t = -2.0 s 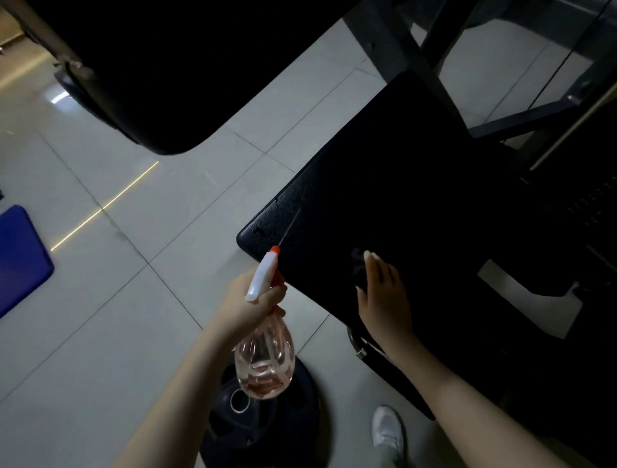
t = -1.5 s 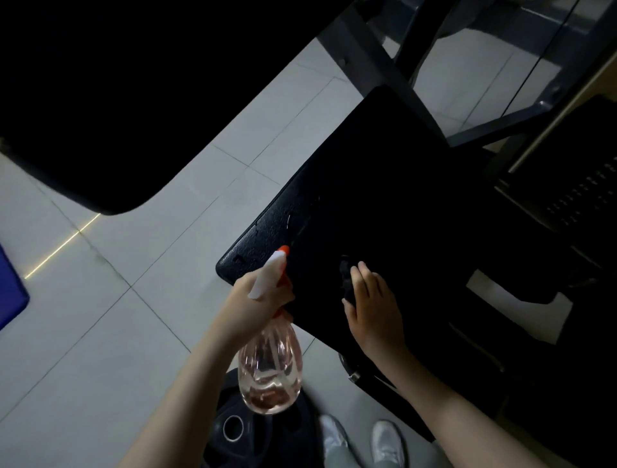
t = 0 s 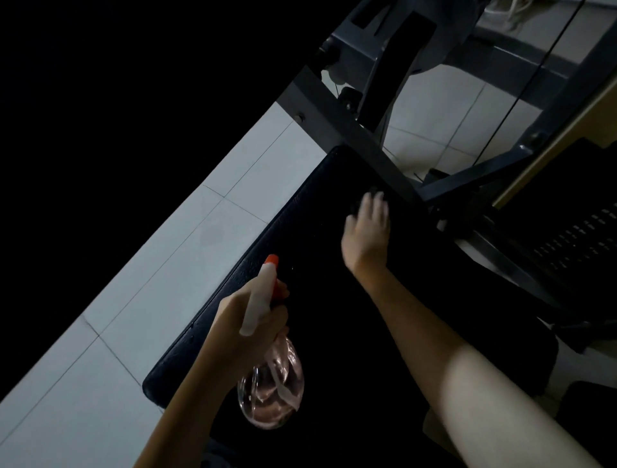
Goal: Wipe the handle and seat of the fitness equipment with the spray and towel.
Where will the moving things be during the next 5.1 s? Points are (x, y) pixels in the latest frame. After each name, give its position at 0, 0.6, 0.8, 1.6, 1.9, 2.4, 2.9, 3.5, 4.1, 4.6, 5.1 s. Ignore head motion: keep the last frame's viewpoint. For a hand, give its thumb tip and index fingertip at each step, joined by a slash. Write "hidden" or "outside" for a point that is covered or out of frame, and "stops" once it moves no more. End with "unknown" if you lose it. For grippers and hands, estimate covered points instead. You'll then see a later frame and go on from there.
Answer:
clear pink spray bottle with white and orange nozzle: (269, 357) (263, 345) (264, 344) (272, 344) (270, 344) (270, 344) (271, 347) (268, 359) (253, 385) (219, 464) outside
small black towel: (369, 206) (328, 201) (347, 213) (355, 165) (350, 204) (306, 190) (304, 244) (296, 281) (292, 303) (252, 272) (279, 281)
left hand: (284, 312)/(292, 303) (279, 294)/(290, 271) (282, 298)/(294, 279) (281, 285)/(273, 296) (276, 291)/(273, 279) (270, 297)/(269, 301) (274, 300)/(270, 304) (271, 323)/(280, 301) (266, 345)/(248, 317) (226, 425)/(213, 388) (206, 462)/(207, 436)
right hand: (350, 213)/(368, 192) (317, 218)/(323, 188) (341, 233)/(339, 205) (342, 178)/(356, 156) (344, 217)/(343, 186) (313, 206)/(303, 179) (301, 266)/(289, 233) (299, 296)/(277, 261) (304, 331)/(292, 295) (253, 295)/(250, 257) (267, 294)/(275, 255)

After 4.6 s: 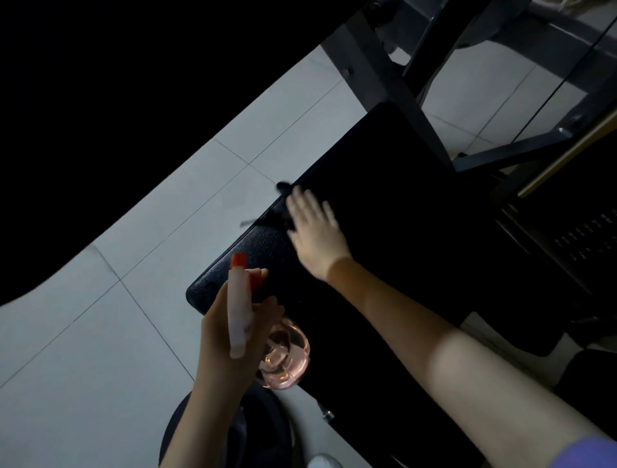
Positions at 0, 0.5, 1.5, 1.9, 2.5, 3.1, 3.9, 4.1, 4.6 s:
clear pink spray bottle with white and orange nozzle: (271, 334) (250, 383) (215, 463) (210, 466) (228, 467) outside outside outside outside
small black towel: (292, 206) (316, 219) (287, 305) (207, 276) (205, 293) (295, 292) (372, 269) (389, 279) (434, 330)
left hand: (278, 305)/(269, 275) (255, 338)/(259, 315) (230, 413)/(224, 373) (214, 421)/(210, 384) (233, 411)/(218, 385) (259, 439)/(255, 388) (291, 431)/(289, 436) (303, 450)/(315, 414) outside/(348, 428)
right hand: (291, 228)/(291, 193) (304, 229)/(315, 194) (294, 328)/(283, 293) (216, 288)/(190, 260) (222, 321)/(199, 288) (307, 326)/(289, 295) (383, 270)/(374, 257) (403, 278)/(393, 263) (440, 309)/(429, 290)

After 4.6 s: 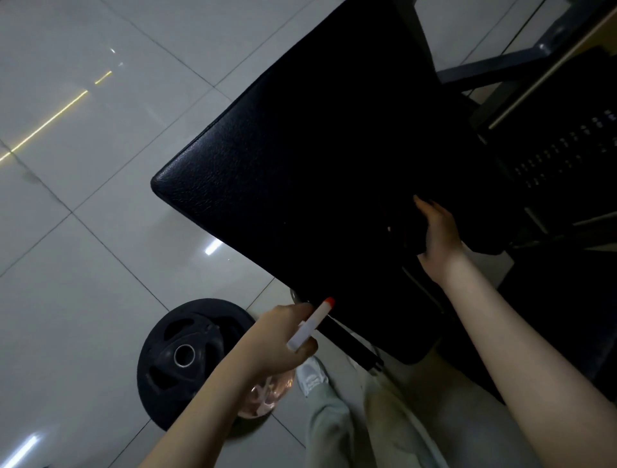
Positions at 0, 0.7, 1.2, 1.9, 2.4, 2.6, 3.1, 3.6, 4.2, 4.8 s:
clear pink spray bottle with white and orange nozzle: (274, 371) (309, 393) (323, 421) (286, 412) (262, 405) (255, 402) (264, 405) (278, 403) (281, 397) (241, 385)
small black towel: (407, 222) (447, 266) (419, 298) (309, 202) (316, 203) (278, 252) (298, 232) (332, 233) (387, 272) (309, 265)
left hand: (320, 336)/(324, 308) (366, 360)/(377, 336) (360, 385)/(360, 357) (306, 371)/(314, 348) (278, 367)/(284, 353) (269, 365)/(277, 341) (282, 372)/(289, 349) (300, 374)/(306, 347) (306, 370)/(314, 344) (264, 359)/(276, 335)
right hand: (415, 199)/(405, 187) (458, 250)/(445, 239) (406, 296)/(418, 276) (298, 216)/(306, 188) (302, 225)/(308, 193) (289, 276)/(276, 246) (290, 262)/(293, 228) (319, 260)/(326, 225) (368, 275)/(387, 249) (296, 290)/(309, 256)

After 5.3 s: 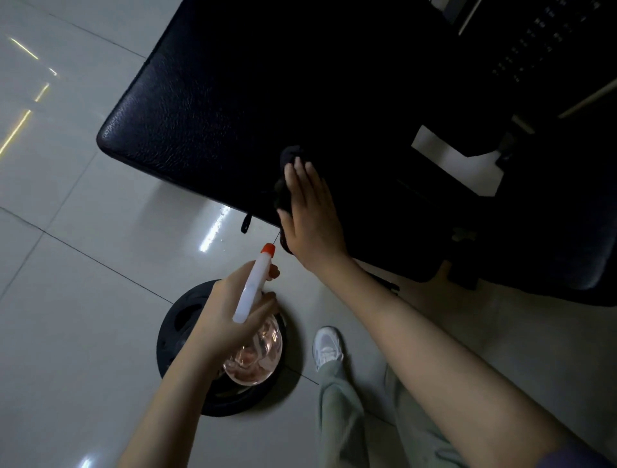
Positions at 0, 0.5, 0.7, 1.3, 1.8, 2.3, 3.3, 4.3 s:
clear pink spray bottle with white and orange nozzle: (255, 331) (277, 324) (290, 328) (303, 326) (306, 316) (290, 318) (287, 342) (303, 395)
small black towel: (291, 181) (337, 195) (375, 219) (429, 243) (434, 248) (418, 243) (361, 246) (308, 262)
left hand: (275, 300)/(283, 276) (302, 292)/(311, 262) (316, 297)/(324, 270) (335, 293)/(339, 271) (339, 282)/(343, 253) (316, 282)/(319, 255) (311, 302)/(312, 280) (315, 348)/(304, 337)
right hand: (282, 205)/(292, 168) (318, 205)/(331, 173) (356, 227)/(364, 197) (418, 236)/(432, 213) (417, 243)/(438, 221) (405, 234)/(425, 217) (354, 260)/(354, 224) (329, 280)/(303, 263)

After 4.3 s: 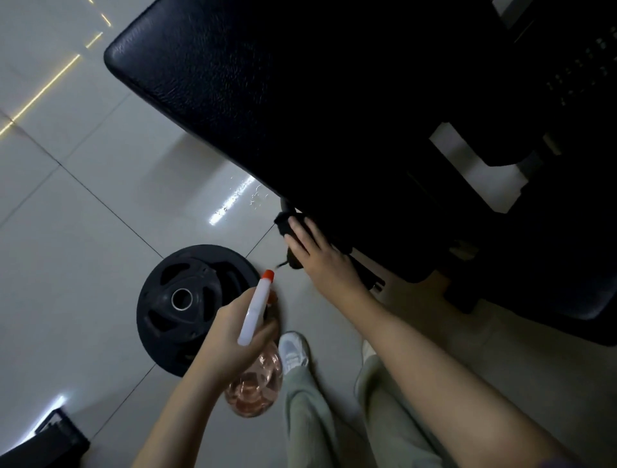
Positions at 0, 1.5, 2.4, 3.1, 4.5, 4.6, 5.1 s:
clear pink spray bottle with white and orange nozzle: (255, 359) (239, 343) (252, 354) (227, 356) (253, 331) (258, 323) (257, 244)
small black towel: (298, 236) (330, 265) (368, 306) (289, 235) (397, 272) (402, 255) (407, 197)
left hand: (278, 315)/(271, 304) (262, 312)/(268, 294) (274, 323)/(281, 302) (248, 321)/(252, 309) (285, 302)/(297, 285) (294, 296)/(304, 271) (306, 193)/(315, 184)
right hand: (315, 259)/(293, 236) (341, 281)/(321, 254) (384, 297)/(368, 277) (301, 255)/(287, 232) (407, 284)/(402, 254) (413, 260)/(412, 229) (380, 197)/(403, 169)

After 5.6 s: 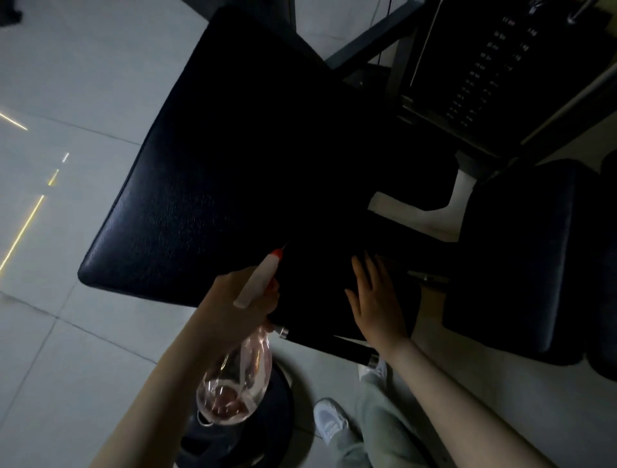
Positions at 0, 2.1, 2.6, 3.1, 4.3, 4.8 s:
clear pink spray bottle with white and orange nozzle: (242, 351) hidden hidden (178, 198) (204, 191) (203, 182)
small black towel: (364, 275) (314, 221) (266, 210) (305, 191) (298, 142) (340, 150)
right hand: (346, 282)/(354, 258) (315, 238)/(304, 211) (277, 229)/(262, 203) (296, 204)/(298, 184) (281, 162)/(299, 125) (322, 156)/(333, 133)

